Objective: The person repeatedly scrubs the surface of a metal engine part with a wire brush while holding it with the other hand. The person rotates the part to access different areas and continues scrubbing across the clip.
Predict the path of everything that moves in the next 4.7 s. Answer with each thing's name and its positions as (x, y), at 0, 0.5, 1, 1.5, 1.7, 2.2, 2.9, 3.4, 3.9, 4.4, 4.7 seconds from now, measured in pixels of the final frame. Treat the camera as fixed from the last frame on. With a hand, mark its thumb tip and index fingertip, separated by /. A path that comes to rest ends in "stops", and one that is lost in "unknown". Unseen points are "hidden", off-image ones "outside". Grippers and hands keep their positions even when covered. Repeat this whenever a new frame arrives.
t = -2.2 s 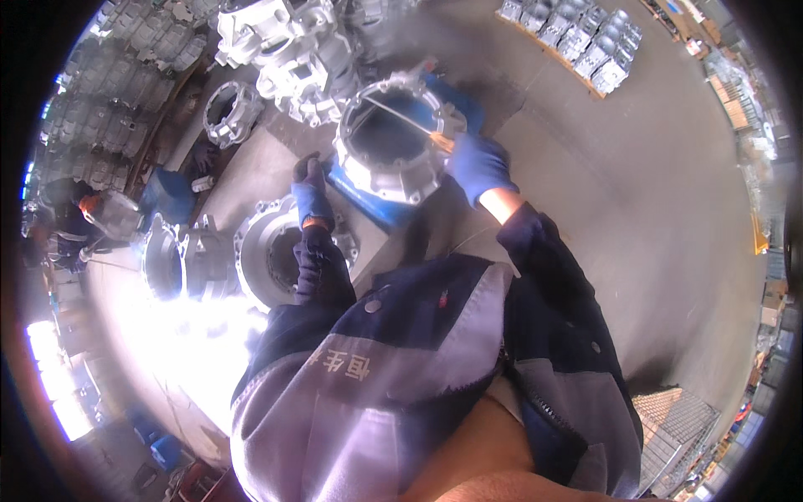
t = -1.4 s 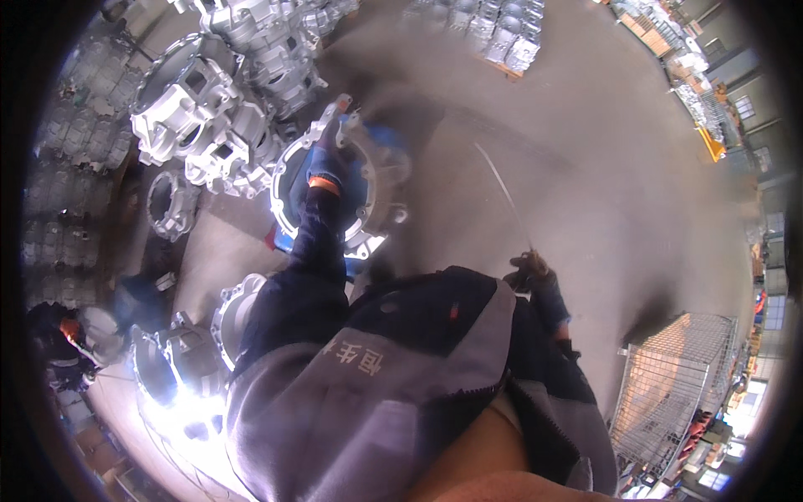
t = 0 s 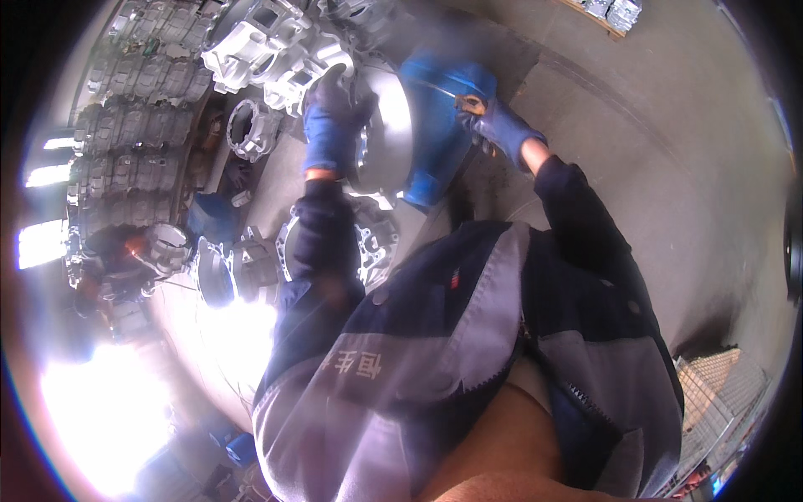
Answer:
orange air blow gun with long metal nozzle: (467, 103) (477, 113) (477, 110) (498, 186) (497, 188) (499, 188) (504, 152) (493, 137) (493, 137) (492, 134) (491, 127)
left hand: (351, 94)/(340, 76) (337, 95)/(329, 83) (340, 81)/(332, 72) (327, 75)/(323, 66) (325, 70)/(324, 64) (325, 71)/(324, 66) (318, 77)/(327, 70) (325, 76)/(331, 70) stops
right hand: (464, 122)/(461, 128) (472, 132)/(475, 136) (466, 127)/(470, 135) (492, 201)/(479, 186) (497, 215)/(490, 195) (495, 209)/(497, 194) (483, 177)/(484, 167) (481, 158)/(482, 145) (484, 153)/(488, 144) (479, 151)/(481, 142) (474, 143)/(475, 136)

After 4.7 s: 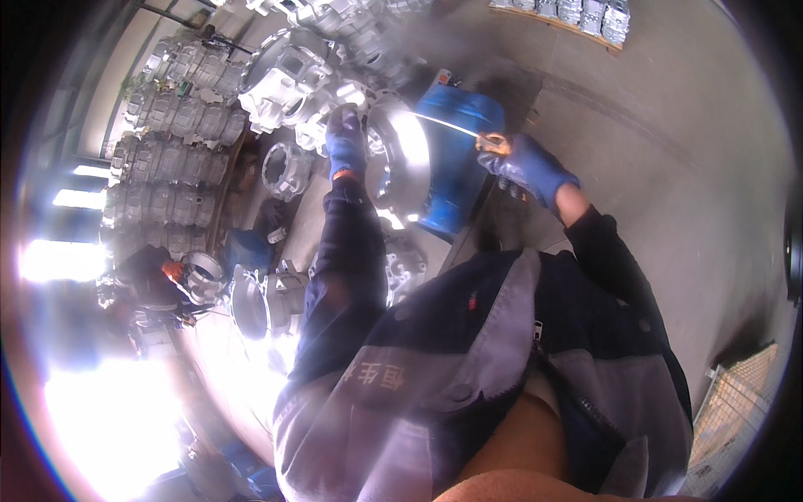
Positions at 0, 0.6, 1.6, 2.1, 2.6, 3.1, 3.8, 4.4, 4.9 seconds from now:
orange air blow gun with long metal nozzle: (489, 142) (478, 126) (477, 120) (474, 124) (494, 139) (487, 148) (487, 150) (506, 210) (515, 235)
left hand: (349, 111)/(354, 107) (361, 113)/(353, 110) (365, 117)/(350, 109) (364, 118)/(349, 111) (364, 119)/(350, 110) (362, 118)/(349, 108) (361, 117)/(348, 106) (361, 114)/(348, 104) (363, 110)/(347, 103)
right hand: (475, 157)/(477, 153) (468, 140)/(467, 134) (468, 133)/(467, 126) (469, 139)/(467, 134) (481, 151)/(481, 143) (480, 158)/(477, 156) (478, 163)/(476, 156) (501, 223)/(502, 218) (521, 253)/(524, 242)

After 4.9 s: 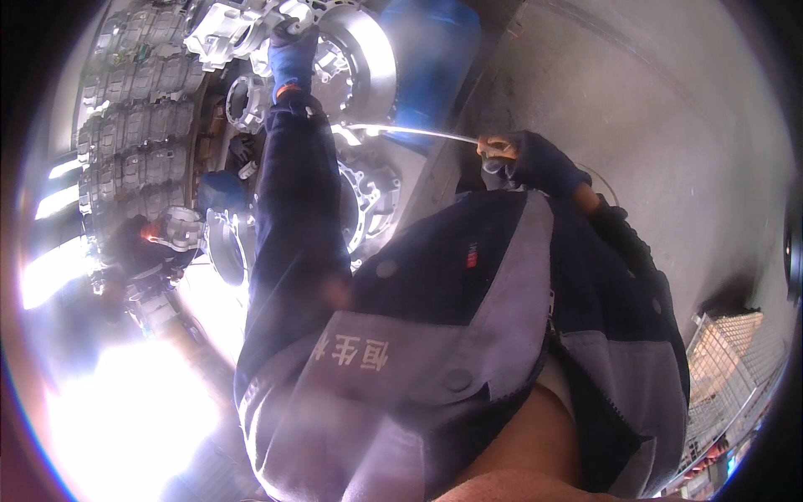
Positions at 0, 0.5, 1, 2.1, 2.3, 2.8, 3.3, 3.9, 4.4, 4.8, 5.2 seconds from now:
orange air blow gun with long metal nozzle: (492, 146) (498, 132) (473, 102) (484, 45) (459, 53) (467, 49) (461, 43) (470, 26) (459, 29) stops
right hand: (499, 165)/(503, 153) (503, 144)/(495, 132) (476, 121)/(481, 117) (462, 65)/(466, 61) (452, 72)/(452, 63) (457, 65)/(467, 68) (446, 63)/(448, 56) (451, 40)/(453, 39) (446, 36)/(446, 35) (442, 39)/(447, 41) (449, 49)/(448, 40)

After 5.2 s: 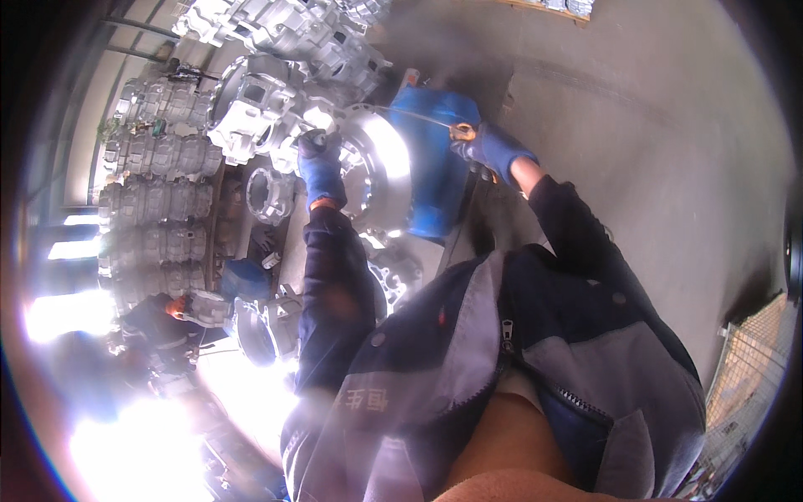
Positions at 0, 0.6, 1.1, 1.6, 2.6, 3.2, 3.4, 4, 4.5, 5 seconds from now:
orange air blow gun with long metal nozzle: (460, 131) (474, 140) (474, 149) (471, 157) (551, 184) (429, 158) (421, 164) (311, 90) (219, 31) (224, 34)
silver cast metal bell housing: (363, 167) (362, 164) (360, 166) (359, 168) (346, 190) (366, 215) (365, 218) (278, 190) (212, 104) (218, 97)
left hand: (336, 137)/(323, 134) (333, 139)/(319, 133) (332, 138)/(318, 134) (332, 137)/(318, 132) (290, 165)/(282, 168) (323, 246)/(318, 249) (322, 252)/(321, 253) (260, 257)/(251, 251) (172, 152)/(173, 148) (170, 145)/(180, 135)
right hand: (456, 150)/(454, 139) (460, 154)/(460, 153) (460, 158)/(461, 157) (465, 171)/(466, 169) (547, 197)/(539, 192) (428, 169)/(419, 164) (419, 173)/(414, 172) (317, 110)/(311, 107) (218, 41)/(218, 41) (223, 47)/(227, 45)

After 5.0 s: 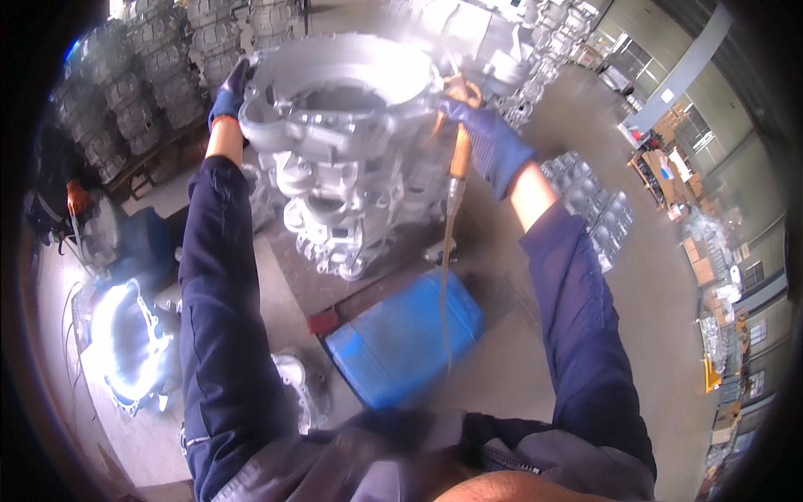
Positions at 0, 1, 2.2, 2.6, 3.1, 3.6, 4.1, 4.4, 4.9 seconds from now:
orange air blow gun with long metal nozzle: (459, 90) (475, 152) (380, 175) (400, 194) (496, 325) (480, 354) (525, 389) (512, 400) (517, 414)
silver cast metal bell housing: (341, 100) (340, 109) (351, 102) (347, 110) (354, 108) (357, 140) stops
silver cast metal bell housing: (295, 392) (295, 392) (295, 392) (295, 392) (295, 392) (295, 392) (295, 392) (264, 446) (273, 410)
left hand: (242, 57)/(257, 61) (300, 121)/(292, 102) (284, 124)/(273, 110) (291, 125)/(284, 105) (253, 117)/(265, 98) (254, 129)/(223, 105) (360, 398)/(353, 387) (325, 408)/(297, 403) (284, 384)/(274, 384)
right hand: (444, 100)/(439, 96) (453, 156)/(452, 140) (359, 180)/(359, 175) (377, 204)/(385, 184) (478, 328)/(485, 305) (465, 361)/(468, 345) (517, 396)/(513, 379) (499, 410)/(501, 389) (511, 417)/(509, 407)

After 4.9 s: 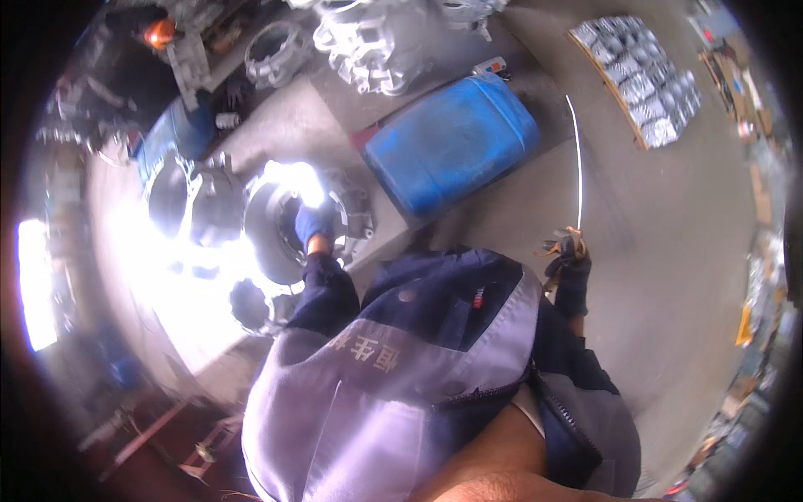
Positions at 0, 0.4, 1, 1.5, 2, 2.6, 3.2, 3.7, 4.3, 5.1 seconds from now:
orange air blow gun with long metal nozzle: (573, 240) (558, 244) (585, 312) (567, 260) (542, 200) (537, 311) (520, 285) (524, 272) (511, 282) (522, 276)
silver cast metal bell housing: (305, 223) (325, 154) (482, 98) (447, 138) (458, 148) (464, 141) (462, 141) (458, 133) (453, 131) (462, 136)
left hand: (325, 205)/(315, 209) (303, 162)/(306, 126) (444, 121)/(445, 93) (400, 169)/(405, 196) (442, 178)/(439, 153) (488, 173)/(468, 156) (456, 170)/(443, 148) (452, 164)/(439, 144) (449, 159)/(437, 142) (471, 158)/(455, 143)
right hand: (566, 240)/(565, 230) (546, 248)/(550, 237) (574, 296)/(583, 288) (556, 267)/(560, 255) (534, 209)/(545, 213) (527, 321)/(525, 317) (515, 292)/(518, 294) (514, 275)/(509, 264) (503, 285)/(501, 277) (518, 288)/(519, 275)

